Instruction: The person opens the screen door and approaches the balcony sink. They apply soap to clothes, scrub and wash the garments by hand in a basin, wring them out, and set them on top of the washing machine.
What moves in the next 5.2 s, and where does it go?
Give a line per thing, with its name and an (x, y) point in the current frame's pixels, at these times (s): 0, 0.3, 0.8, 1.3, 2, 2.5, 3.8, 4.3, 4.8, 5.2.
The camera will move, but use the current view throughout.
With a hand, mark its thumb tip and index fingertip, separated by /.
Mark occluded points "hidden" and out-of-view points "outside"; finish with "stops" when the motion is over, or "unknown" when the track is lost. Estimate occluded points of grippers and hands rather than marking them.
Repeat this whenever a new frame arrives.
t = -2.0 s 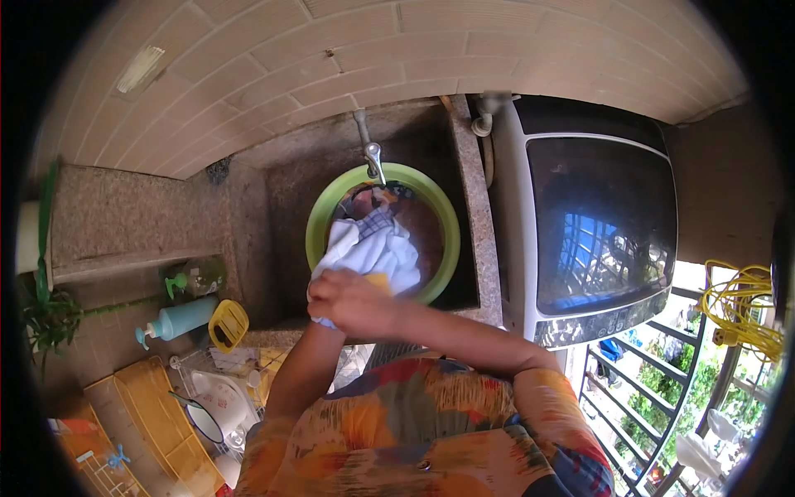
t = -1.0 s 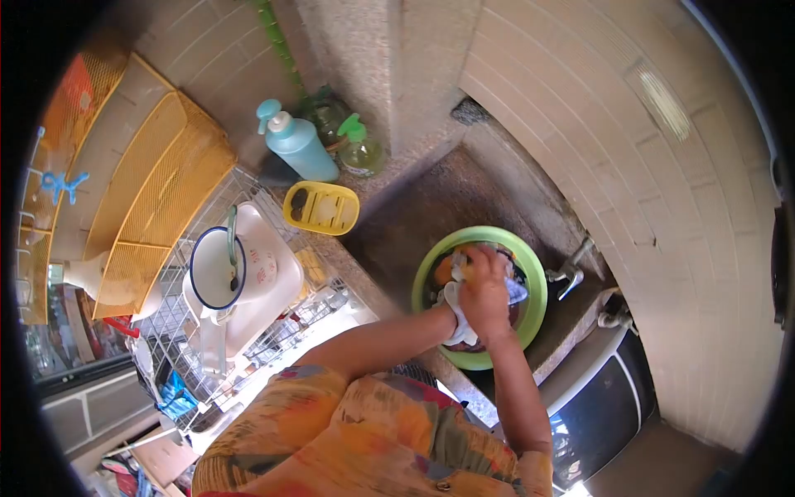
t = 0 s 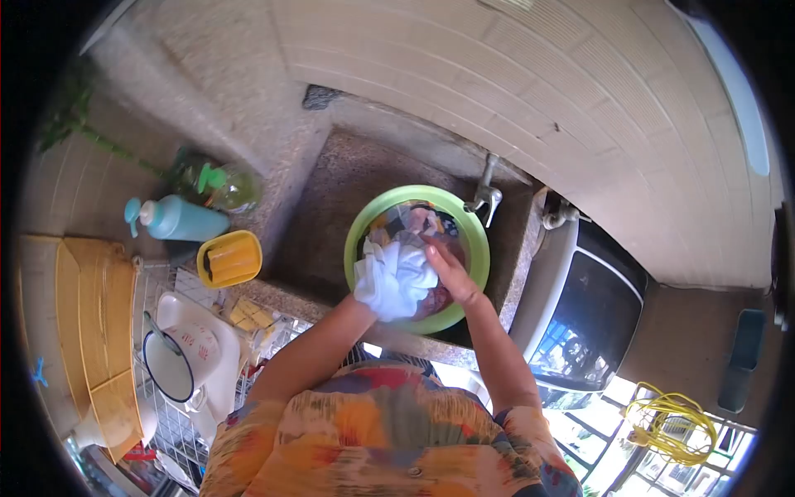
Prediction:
white garment with plaid trim: (395, 278) (429, 276) (436, 288) (445, 283) (434, 282) (437, 283) (449, 272) (436, 275) (442, 283) (410, 249)
left hand: (428, 267)/(431, 245) (432, 244)/(446, 253) (414, 243)/(426, 248) (417, 250)/(434, 253) (422, 245)/(428, 238) (432, 237)/(448, 244) (414, 255)/(437, 232) (396, 232)/(413, 235) (451, 272)/(448, 258) (420, 212)/(421, 205)
right hand: (427, 250)/(421, 238) (469, 255)/(463, 250) (402, 287)/(408, 282) (420, 270)/(423, 270) (449, 264)/(450, 255) (431, 243)/(435, 249) (404, 271)/(412, 243) (409, 260)/(417, 258) (436, 242)/(427, 244) (410, 274)/(410, 262)

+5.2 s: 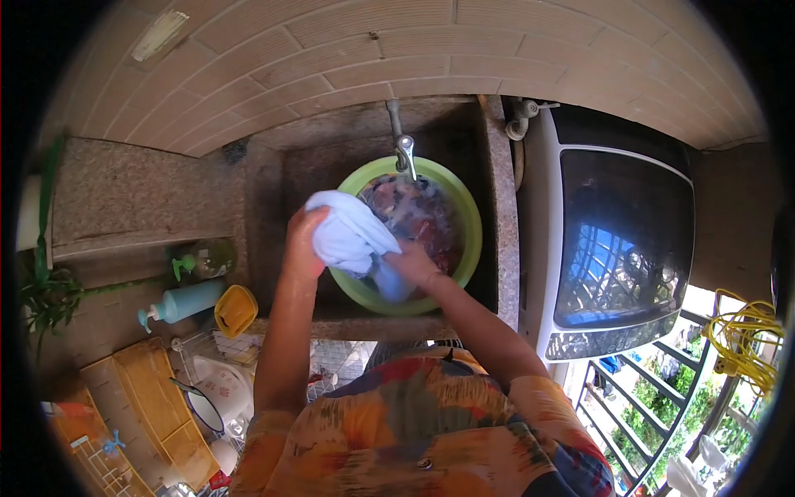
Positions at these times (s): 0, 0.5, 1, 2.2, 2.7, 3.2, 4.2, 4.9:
white garment with plaid trim: (356, 240) (369, 253) (380, 252) (391, 256) (402, 259) stops
left hand: (321, 210)/(332, 199) (355, 220)/(373, 214) (359, 225)/(378, 221) (369, 218)/(381, 219) (360, 218)/(369, 223) (396, 244)/(393, 227) (360, 218)/(379, 218) (392, 251)/(393, 243)
right hand: (383, 259)/(383, 246) (344, 283)/(350, 254) (344, 270)/(358, 251) (377, 221)/(386, 218) (346, 251)/(354, 244) (389, 222)/(392, 226) (342, 258)/(352, 244) (383, 228)/(388, 226)

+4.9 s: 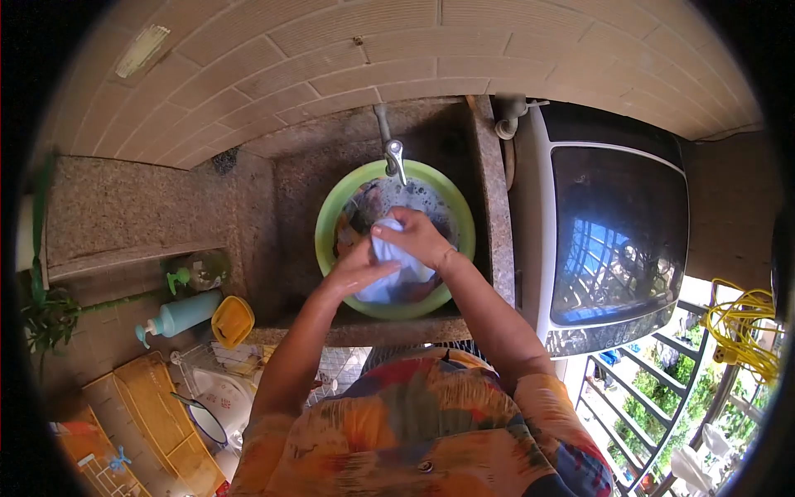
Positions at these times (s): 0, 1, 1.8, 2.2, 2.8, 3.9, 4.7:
white garment with plaid trim: (395, 263) (376, 258) (382, 260) (379, 249) (384, 260) (395, 258) (384, 260)
left hand: (385, 256)/(386, 248) (356, 235)/(370, 227) (360, 230)/(376, 228) (325, 210)/(350, 210) (352, 221)/(371, 218) (393, 245)/(393, 245) (356, 224)/(372, 221)
right hand: (375, 234)/(380, 232) (352, 269)/(357, 243) (348, 272)/(352, 249) (423, 216)/(417, 224) (370, 249)/(376, 218) (379, 223)/(380, 223) (324, 282)/(338, 279)

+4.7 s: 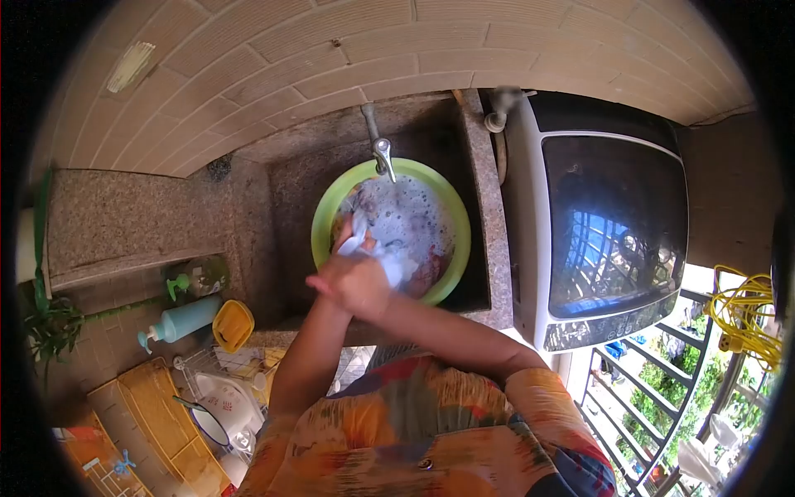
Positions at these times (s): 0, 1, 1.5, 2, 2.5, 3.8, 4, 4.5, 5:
white garment with plaid trim: (378, 258) (369, 254) (373, 253) (384, 252) (384, 258) (380, 256) (377, 265) (377, 260) (400, 259)
left hand: (350, 224)/(365, 220) (334, 223)/(349, 217) (334, 226)/(356, 225) (339, 228)/(356, 226) (373, 234)/(370, 223) (349, 228)/(363, 230) (362, 234)/(379, 228) (351, 222)/(368, 219) (365, 224)/(382, 226)
right hand: (318, 282)/(332, 279) (385, 260)/(380, 244) (330, 280)/(327, 264) (321, 267)/(334, 260) (357, 211)/(358, 210) (335, 263)/(347, 250) (359, 230)/(372, 224) (364, 244)/(368, 235) (338, 255)/(345, 249)

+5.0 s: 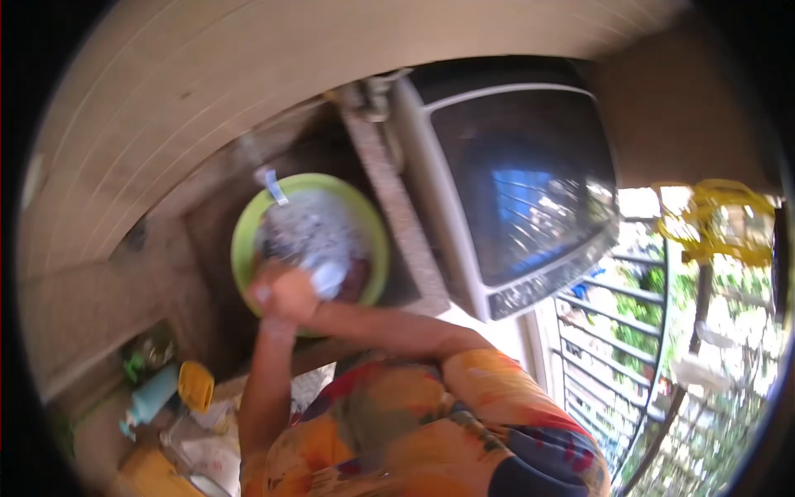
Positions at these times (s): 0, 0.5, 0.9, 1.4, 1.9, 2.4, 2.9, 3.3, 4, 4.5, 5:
white garment with plaid trim: (319, 276) (316, 281) (279, 280) (298, 280) (301, 286) (306, 272) (316, 286) (309, 296) (274, 294) (305, 292) (311, 275)
left hand: (275, 253)/(293, 249) (294, 283)/(294, 273) (233, 266)/(250, 248) (256, 257)/(274, 248) (266, 250)/(286, 246) (255, 255)/(280, 247) (265, 256)/(287, 244) (272, 261)/(290, 256) (209, 274)/(231, 257) (261, 254)/(271, 249) (272, 256)/(288, 248)
right hand: (260, 290)/(264, 282) (295, 229)/(301, 240) (300, 304)/(299, 288) (255, 321)/(246, 300) (253, 314)/(256, 296) (317, 239)/(319, 235) (263, 285)/(274, 280) (276, 264)/(276, 258) (304, 293)/(292, 267) (254, 327)/(247, 309) (266, 287)/(267, 272)

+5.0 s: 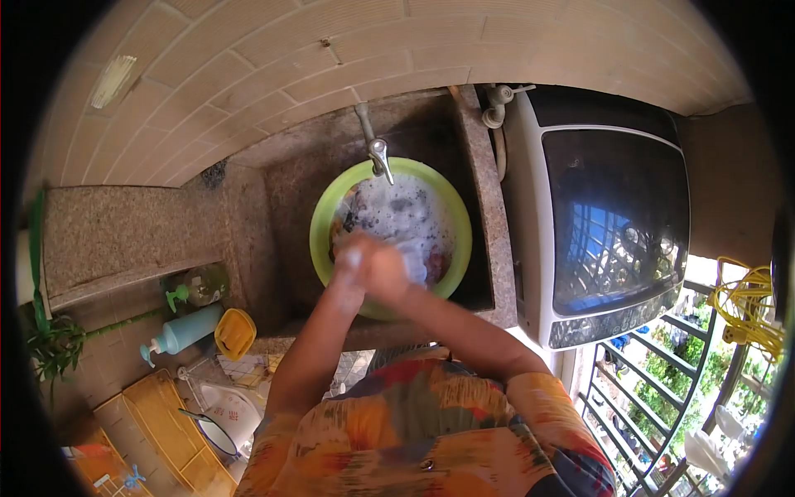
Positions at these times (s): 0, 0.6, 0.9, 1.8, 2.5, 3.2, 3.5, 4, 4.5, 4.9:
white garment with plaid trim: (395, 258) (403, 246) (394, 244) (395, 246) (397, 239) (401, 249) (390, 234) (397, 236) (391, 250) (397, 247)
left hand: (359, 230)/(376, 226) (389, 223)/(384, 204) (378, 210)/(378, 204) (372, 212)/(389, 215) (366, 206)/(380, 199) (355, 225)/(370, 214) (348, 201)/(355, 195) (355, 202)/(366, 199) (365, 218)/(379, 220) (379, 239)/(375, 239)
right hand: (347, 258)/(352, 244) (412, 224)/(420, 214) (397, 217)/(405, 204) (388, 207)/(397, 203) (352, 261)/(354, 238) (344, 255)/(349, 238) (413, 192)/(424, 193) (349, 263)/(351, 240) (364, 215)/(372, 214) (371, 219)/(371, 209)

